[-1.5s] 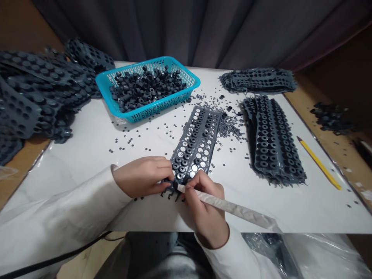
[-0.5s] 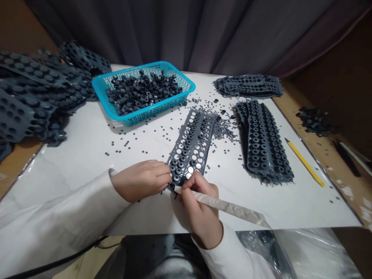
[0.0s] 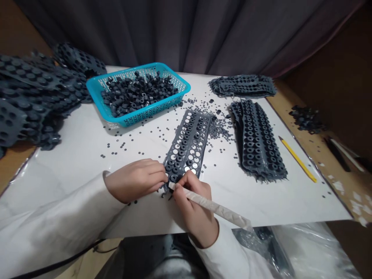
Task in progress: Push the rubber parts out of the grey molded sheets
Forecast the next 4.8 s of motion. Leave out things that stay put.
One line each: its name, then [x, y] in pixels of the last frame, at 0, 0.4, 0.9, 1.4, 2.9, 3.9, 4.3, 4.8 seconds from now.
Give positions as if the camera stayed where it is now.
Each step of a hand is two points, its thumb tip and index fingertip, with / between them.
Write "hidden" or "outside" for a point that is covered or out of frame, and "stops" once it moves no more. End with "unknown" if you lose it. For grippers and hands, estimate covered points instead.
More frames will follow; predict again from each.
left hand: [165, 181]/[165, 184] [164, 181]/[165, 184] [160, 180]/[163, 184] [158, 179]/[162, 183] [157, 181]/[162, 183] [159, 185]/[163, 182] [157, 180]/[165, 182] [156, 182]/[164, 184]
right hand: [178, 185]/[179, 194] [175, 184]/[176, 190] [175, 185]/[178, 193] [176, 186]/[178, 194] [177, 190]/[181, 198] [177, 190]/[178, 199] [178, 190]/[179, 198] [180, 192]/[181, 199]

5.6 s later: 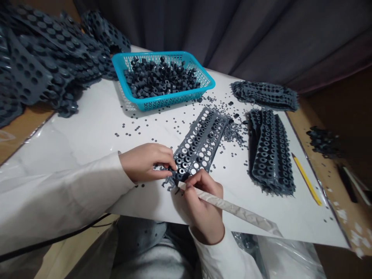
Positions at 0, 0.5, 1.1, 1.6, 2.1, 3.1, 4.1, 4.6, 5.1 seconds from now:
white wrapped craft knife: [226, 206] [238, 201] [230, 201] [228, 200] [234, 202] [226, 201] [223, 197] [287, 226] [245, 162]
grey perforated molded sheet: [199, 147] [200, 151] [201, 151] [204, 150] [201, 151] [201, 151] [202, 152] [210, 153] [205, 150]
handful of small dark rubber rings: [161, 167] [166, 159] hidden hidden [174, 149] [178, 135] [176, 138] [175, 139] [182, 146]
left hand: [172, 171]/[176, 172] [178, 164]/[182, 164] [183, 171]/[179, 172] [187, 167]/[183, 170] [175, 152]/[177, 147] [191, 144]/[188, 144] [188, 159]/[185, 165] [184, 132]/[187, 131] [192, 155]/[191, 152]
right hand: [187, 185]/[189, 191] [201, 178]/[204, 183] [197, 181]/[202, 188] [198, 182]/[203, 188] [202, 177]/[203, 183] [201, 178]/[204, 185] [203, 172]/[202, 178] [234, 181]/[232, 179] [210, 154]/[211, 157]

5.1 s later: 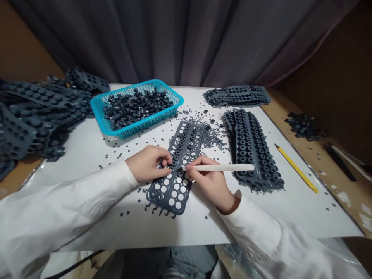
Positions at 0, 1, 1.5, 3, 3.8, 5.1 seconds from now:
white wrapped craft knife: [219, 167] [213, 184] [213, 184] [211, 173] [213, 170] [211, 166]
handful of small dark rubber rings: [161, 164] [158, 156] [159, 159] hidden hidden hidden
left hand: [172, 171]/[170, 168] [171, 159]/[168, 161] [169, 163]/[171, 163] [168, 146]/[166, 146] [176, 160]/[177, 158] [136, 91]/[137, 82]
right hand: [186, 167]/[189, 170] [184, 171]/[191, 178] [184, 171]/[190, 178] [187, 163]/[191, 169] [189, 159]/[192, 165] [189, 153]/[192, 160]

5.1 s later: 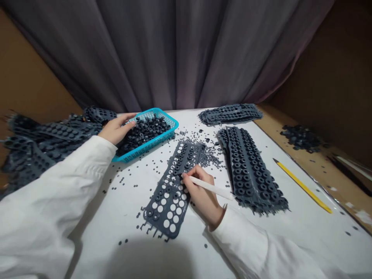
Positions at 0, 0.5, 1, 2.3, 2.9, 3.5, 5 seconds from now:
white wrapped craft knife: [206, 186] [205, 185] [204, 187] [206, 181] [205, 176] [204, 178] [212, 166]
small dark rubber ring: hidden hidden hidden [168, 158] [167, 152] [166, 146] hidden
left hand: [136, 122]/[137, 114] [174, 175]/[177, 171] [175, 164]/[173, 166] [171, 151]/[169, 154] [180, 168]/[181, 162] [176, 148]/[175, 149] [155, 127]/[153, 124]
right hand: [185, 174]/[188, 181] [184, 174]/[188, 181] [187, 177]/[189, 182] [188, 170]/[190, 175] [188, 165]/[189, 170] [189, 166]/[191, 172] [192, 156]/[195, 162]

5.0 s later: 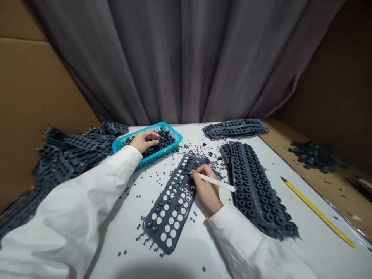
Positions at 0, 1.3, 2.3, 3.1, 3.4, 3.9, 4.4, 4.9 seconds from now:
white wrapped craft knife: [214, 181] [208, 179] [208, 180] [207, 175] [207, 176] [211, 175] [209, 172] [208, 171]
left hand: [161, 141]/[159, 137] [183, 174]/[188, 174] [180, 168]/[182, 167] [184, 168]/[185, 170] [185, 155]/[184, 155] [187, 164]/[185, 161] [184, 164]/[185, 161] [184, 165]/[187, 164]
right hand: [194, 170]/[197, 176] [194, 172]/[196, 178] [193, 171]/[195, 176] [194, 169]/[195, 173] [195, 170]/[195, 175] [196, 164]/[197, 169] stops

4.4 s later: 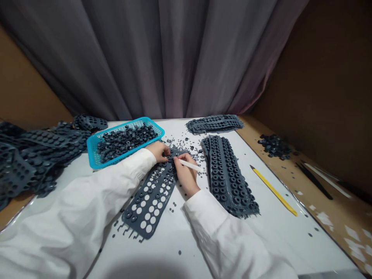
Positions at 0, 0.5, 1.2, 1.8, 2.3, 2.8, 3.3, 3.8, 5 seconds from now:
small dark rubber ring: hidden hidden hidden hidden hidden hidden hidden [165, 150] [153, 165]
left hand: [167, 159]/[168, 156] [167, 160]/[170, 158] [167, 153]/[168, 153] [170, 153]/[170, 153] [168, 157]/[175, 152] [170, 155]/[172, 156] [169, 148]/[168, 148] [164, 145]/[170, 150] [162, 165]/[163, 165]
right hand: [177, 157]/[177, 161] [176, 156]/[177, 162] [177, 159]/[176, 163] [179, 154]/[180, 158] [177, 152]/[178, 156] [177, 154]/[177, 158] [178, 155]/[177, 159] [177, 151]/[177, 155] [178, 154]/[176, 153]

